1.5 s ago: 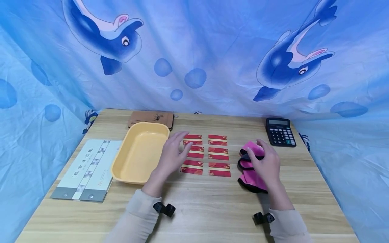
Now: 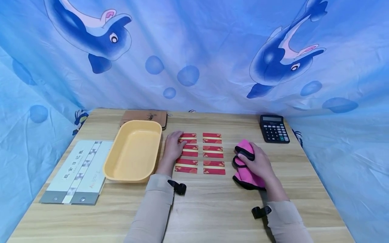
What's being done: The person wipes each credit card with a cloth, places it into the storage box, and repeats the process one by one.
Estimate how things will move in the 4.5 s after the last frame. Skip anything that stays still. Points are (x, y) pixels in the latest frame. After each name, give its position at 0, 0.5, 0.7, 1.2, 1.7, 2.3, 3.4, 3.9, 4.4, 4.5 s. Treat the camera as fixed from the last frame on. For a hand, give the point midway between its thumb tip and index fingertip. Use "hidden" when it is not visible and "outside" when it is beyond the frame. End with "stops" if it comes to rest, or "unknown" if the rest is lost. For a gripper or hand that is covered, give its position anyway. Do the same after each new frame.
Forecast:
red and gold credit card: (188, 138) (188, 139) (188, 139) (188, 139) (192, 139) (190, 144) (192, 146) (197, 145) (202, 143) (203, 143)
pink cloth with black trim: (248, 165) (246, 165) (246, 165) (247, 166) (248, 166) (247, 166) (247, 166) (242, 167) (238, 166) (238, 166)
left hand: (181, 136) (182, 137) (183, 136) (184, 138) (188, 136) (186, 142) (188, 144) (192, 142) (195, 140) (196, 140)
right hand: (243, 148) (242, 149) (242, 149) (241, 149) (244, 151) (241, 152) (248, 143) (236, 144) (231, 142) (230, 142)

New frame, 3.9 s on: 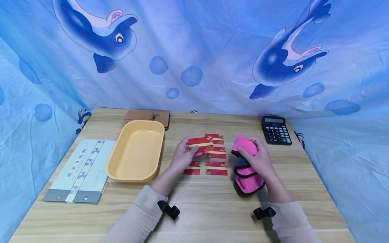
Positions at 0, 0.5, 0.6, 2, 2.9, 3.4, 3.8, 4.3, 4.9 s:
red and gold credit card: (201, 144) (206, 142) (206, 142) hidden hidden (209, 142) (202, 139) (201, 135) (197, 134)
pink cloth with black trim: (247, 165) (243, 163) (243, 163) (230, 164) (226, 165) (240, 163) (246, 162) stops
left hand: (195, 142) (198, 140) (199, 140) (208, 141) (207, 139) (199, 139) (188, 133) (189, 137) (188, 138)
right hand: (239, 144) (234, 142) (233, 142) (210, 145) (206, 145) (222, 142) (231, 140) stops

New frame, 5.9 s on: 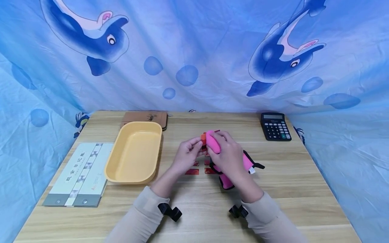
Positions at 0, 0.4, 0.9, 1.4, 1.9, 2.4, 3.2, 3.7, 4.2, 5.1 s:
red and gold credit card: (205, 138) (203, 139) (207, 139) (208, 135) (202, 139) (180, 130) (143, 125) (147, 137) (148, 140) (147, 141)
pink cloth with black trim: (229, 161) (228, 162) (233, 161) (226, 163) (237, 160) (242, 160) (243, 161) (242, 162) (242, 162) (246, 163)
left hand: (201, 141) (200, 142) (201, 142) (199, 142) (188, 139) (166, 129) (126, 125) (131, 137) (131, 137) (159, 127)
right hand: (206, 141) (206, 142) (212, 141) (203, 143) (220, 137) (228, 137) (231, 138) (230, 139) (231, 140) (236, 140)

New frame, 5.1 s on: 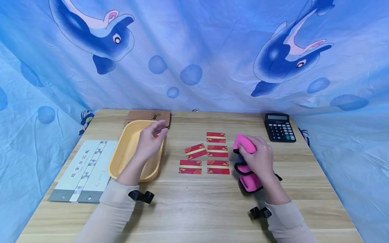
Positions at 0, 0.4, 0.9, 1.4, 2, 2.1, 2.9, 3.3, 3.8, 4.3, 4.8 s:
left hand: (162, 126) (186, 130) (198, 136) (204, 136) (208, 134) (208, 134) (207, 135) (204, 133) (206, 129) (207, 127) (201, 132)
right hand: (240, 140) (243, 141) (245, 142) (246, 142) (245, 143) (245, 143) (247, 143) (249, 143) (249, 141) (246, 140) (237, 141)

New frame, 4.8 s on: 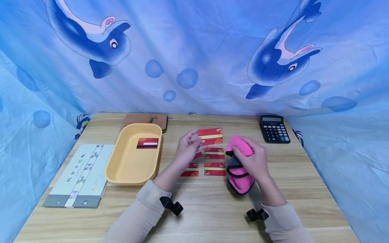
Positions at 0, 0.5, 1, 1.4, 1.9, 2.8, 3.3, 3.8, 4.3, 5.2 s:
red and gold credit card: (210, 136) (204, 142) (205, 144) (214, 136) (205, 142) (205, 140) (200, 137) (195, 136) (202, 139) (214, 136)
pink cloth with black trim: (241, 164) (231, 163) (227, 163) (225, 163) (231, 161) (238, 158) (241, 158) (241, 158) (235, 160) (222, 163)
left hand: (198, 134) (192, 141) (201, 143) (200, 143) (198, 143) (192, 140) (188, 140) (185, 138) (189, 141) (201, 145)
right hand: (233, 142) (219, 143) (207, 143) (204, 145) (211, 142) (221, 138) (229, 136) (230, 137) (223, 140) (200, 146)

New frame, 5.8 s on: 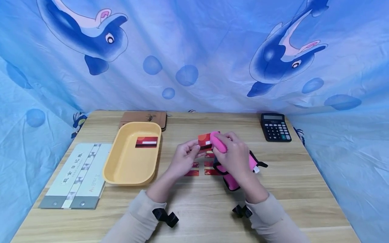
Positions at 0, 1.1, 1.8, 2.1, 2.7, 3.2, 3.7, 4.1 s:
red and gold credit card: (206, 141) (196, 136) (172, 129) (159, 126) (143, 127) (145, 137) (147, 142) (150, 142)
pink cloth with black trim: (233, 162) (240, 160) (247, 160) stops
left hand: (199, 144) (183, 139) (157, 130) (144, 128) (127, 129) (130, 138) (130, 137) (140, 131)
right hand: (212, 142) (224, 138) (236, 137) stops

